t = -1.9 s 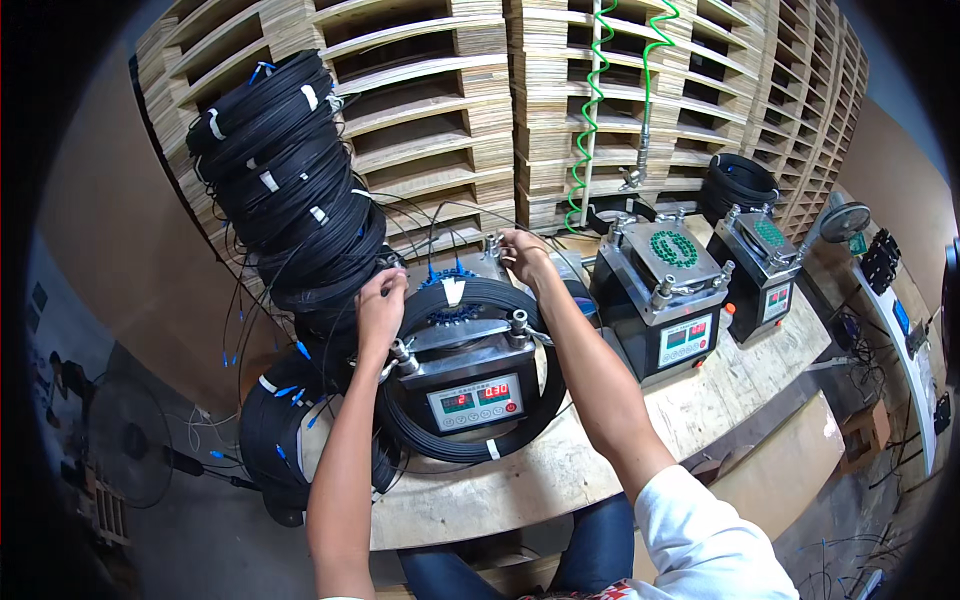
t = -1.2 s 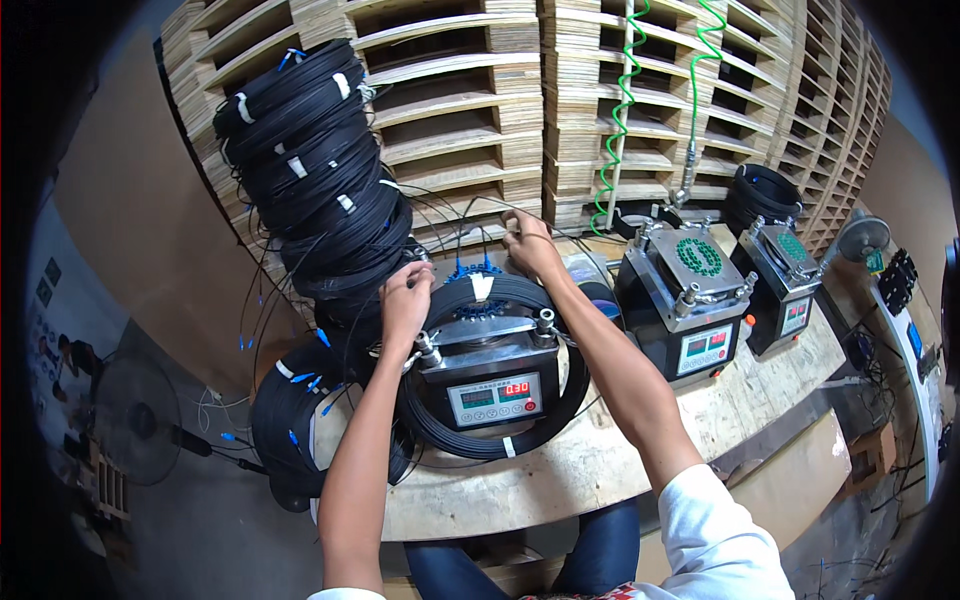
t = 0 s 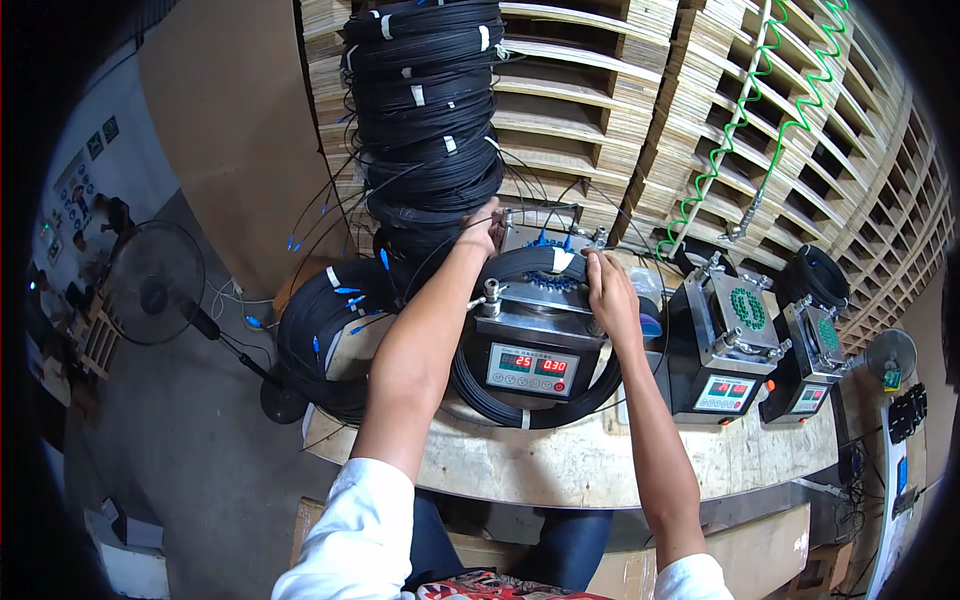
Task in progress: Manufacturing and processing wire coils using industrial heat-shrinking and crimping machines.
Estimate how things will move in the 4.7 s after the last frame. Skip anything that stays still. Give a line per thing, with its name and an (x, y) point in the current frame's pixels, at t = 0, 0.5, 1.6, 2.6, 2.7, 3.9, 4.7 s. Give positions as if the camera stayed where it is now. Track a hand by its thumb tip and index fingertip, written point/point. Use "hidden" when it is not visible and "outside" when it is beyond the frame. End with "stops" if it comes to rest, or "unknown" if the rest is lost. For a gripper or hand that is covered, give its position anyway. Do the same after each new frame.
left hand: (500, 198)/(500, 208) (521, 183)/(543, 214) (478, 299)/(469, 293) (498, 290)/(483, 256) (498, 291)/(483, 257) (481, 286)/(483, 263) (542, 246)/(533, 234)
right hand: (594, 259)/(591, 253) (607, 261)/(601, 254) (594, 252)/(594, 255) (603, 333)/(618, 330) (598, 334)/(613, 333) (565, 237)/(577, 233) (584, 239)/(593, 242)

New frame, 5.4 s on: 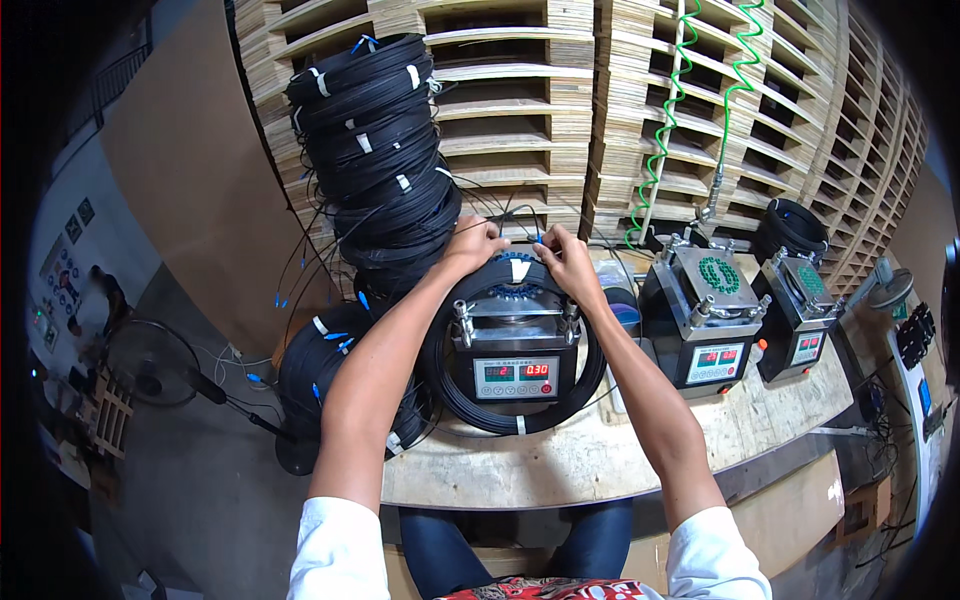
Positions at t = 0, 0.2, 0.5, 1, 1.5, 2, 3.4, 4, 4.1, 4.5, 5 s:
black cable coil with blue connectors: (518, 345) (520, 345) (523, 349) (521, 359) (522, 352) (518, 352) (530, 445) (521, 496) stops
left hand: (512, 249)/(500, 245) (509, 237)/(499, 237) (477, 255)/(485, 234) (408, 317)/(428, 289) (400, 296)/(415, 267) (388, 330)/(403, 313) (434, 433)/(408, 397) (448, 478)/(438, 461) (449, 474)/(438, 458) (446, 468)/(425, 450) (451, 279)/(454, 284)
right hand: (540, 246)/(551, 246) (542, 245)/(553, 245) (563, 243)/(569, 223) (599, 252)/(590, 228) (611, 263)/(583, 236) (621, 302)/(600, 281) (624, 395)/(623, 370) (577, 457)/(595, 452) (577, 454)/(596, 451) (579, 447)/(599, 426) (581, 276)/(575, 281)

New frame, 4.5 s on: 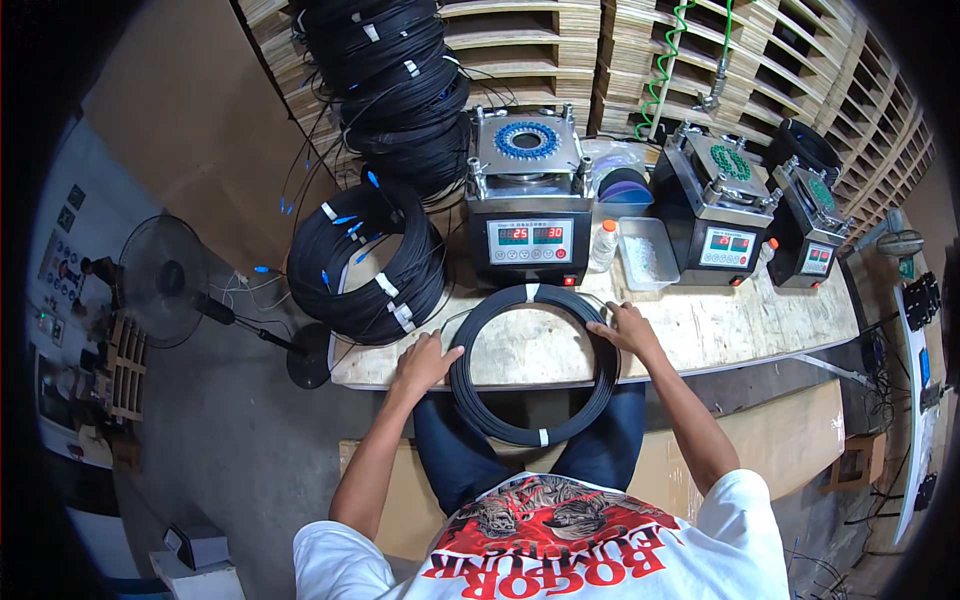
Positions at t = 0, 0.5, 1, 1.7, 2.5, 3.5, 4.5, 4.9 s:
square metal fixture plate with blue ring: (526, 142) (526, 142) (528, 119) (490, 92) (477, 95) stops
metal spray gun on green hose: (710, 100) (710, 100) (710, 100) (710, 100) (710, 100) (712, 108) (590, 118) (584, 128)
left hand: (459, 347)/(437, 331) (462, 145)/(464, 152) (487, 137)/(481, 129) (472, 133)/(461, 144) (465, 133)/(459, 119) (441, 151)/(434, 119) (460, 133)/(453, 125) (458, 131)/(450, 124)
right hand: (593, 327)/(612, 307) (593, 147)/(587, 155) (567, 110)/(564, 120) (526, 75)/(525, 78) (564, 134)/(561, 130) (702, 98)/(715, 99) (587, 103)/(585, 96) (579, 119)/(579, 114)

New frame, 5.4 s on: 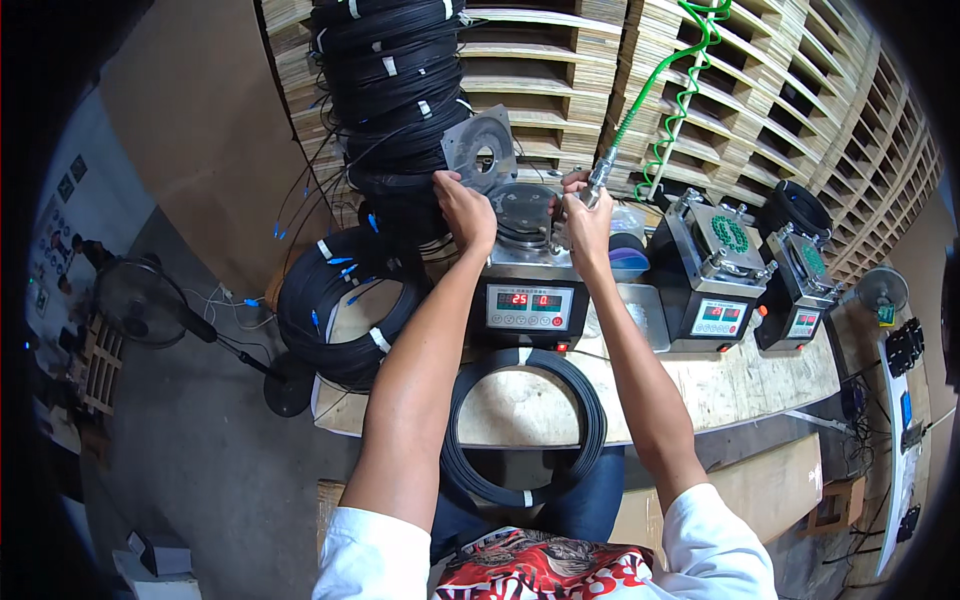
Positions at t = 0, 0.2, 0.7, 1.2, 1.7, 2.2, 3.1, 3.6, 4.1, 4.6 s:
metal spray gun on green hose: (571, 206) (558, 206) (555, 193) (532, 161) (557, 173) (633, 189) (644, 216) (630, 207) (588, 205) (557, 207)
round translucent polishing film: (523, 210) (523, 210) (523, 210) (523, 210) (523, 210) (523, 210) (541, 216) (540, 214) (492, 154) (494, 154)
left hand: (460, 188)/(453, 177) (457, 189)/(451, 178) (454, 193)/(446, 179) (461, 192)/(463, 175) (463, 195)/(462, 168) (470, 194)/(475, 182) (521, 240)/(531, 218) (517, 220)/(539, 212) (498, 184)/(501, 165) (500, 189)/(501, 166)
right hand: (564, 195)/(566, 186) (551, 194)/(552, 186) (555, 177)/(558, 167) (542, 140)/(546, 135) (566, 152)/(569, 148) (631, 168)/(630, 162) (629, 195)/(628, 189) (614, 187)/(613, 181) (576, 191)/(574, 184) (555, 186)/(558, 185)

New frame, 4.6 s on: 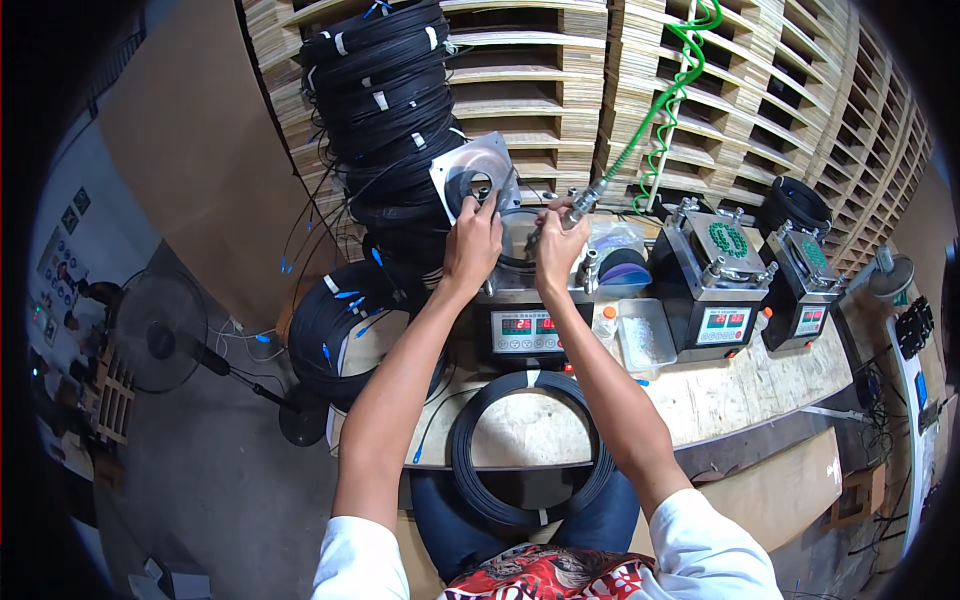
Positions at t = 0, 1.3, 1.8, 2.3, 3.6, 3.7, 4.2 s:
metal spray gun on green hose: (550, 232) (643, 243) (637, 237) (692, 206) (708, 178) stops
round translucent polishing film: (487, 183) (528, 236) stops
left hand: (496, 217)/(495, 194) (526, 258)/(526, 240) (519, 249)/(524, 240) (526, 251)/(527, 228) (500, 207)/(484, 201) (482, 201)/(468, 196) (458, 210)/(452, 209)
right hand: (550, 209)/(552, 208) (643, 224)/(644, 213) (637, 219)/(635, 209) (685, 190)/(681, 185) (673, 268)/(667, 248) (632, 326)/(636, 300) (606, 329)/(622, 310)

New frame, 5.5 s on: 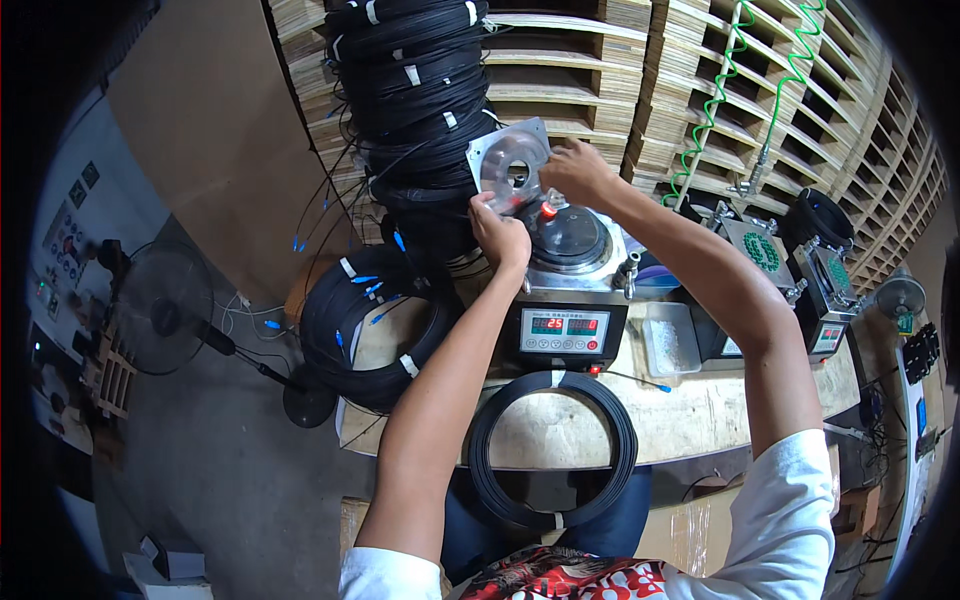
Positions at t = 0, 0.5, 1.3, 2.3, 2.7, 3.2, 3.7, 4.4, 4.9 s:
square metal fixture plate with blue ring: (510, 167) (502, 169) (508, 170) (511, 170) (504, 175) (550, 185) (566, 204) (560, 224) (565, 224)
small clear bottle with orange cap: (554, 201) (561, 230) (614, 193) (633, 330) stops
left hand: (499, 221)/(488, 199) (494, 216)/(482, 197) (496, 220)/(486, 197) (497, 215)/(479, 198) (496, 219)/(479, 210) (536, 208)/(515, 185) (528, 207)/(524, 194) (526, 234)/(502, 200) (510, 263)/(495, 222)
right hand: (557, 192)/(549, 187) (553, 216)/(553, 216) (609, 216)/(612, 180) (639, 290)/(649, 273) (501, 128)/(505, 129) (576, 158)/(585, 154) (606, 201)/(609, 183) (597, 226)/(603, 212) (629, 266)/(625, 237)

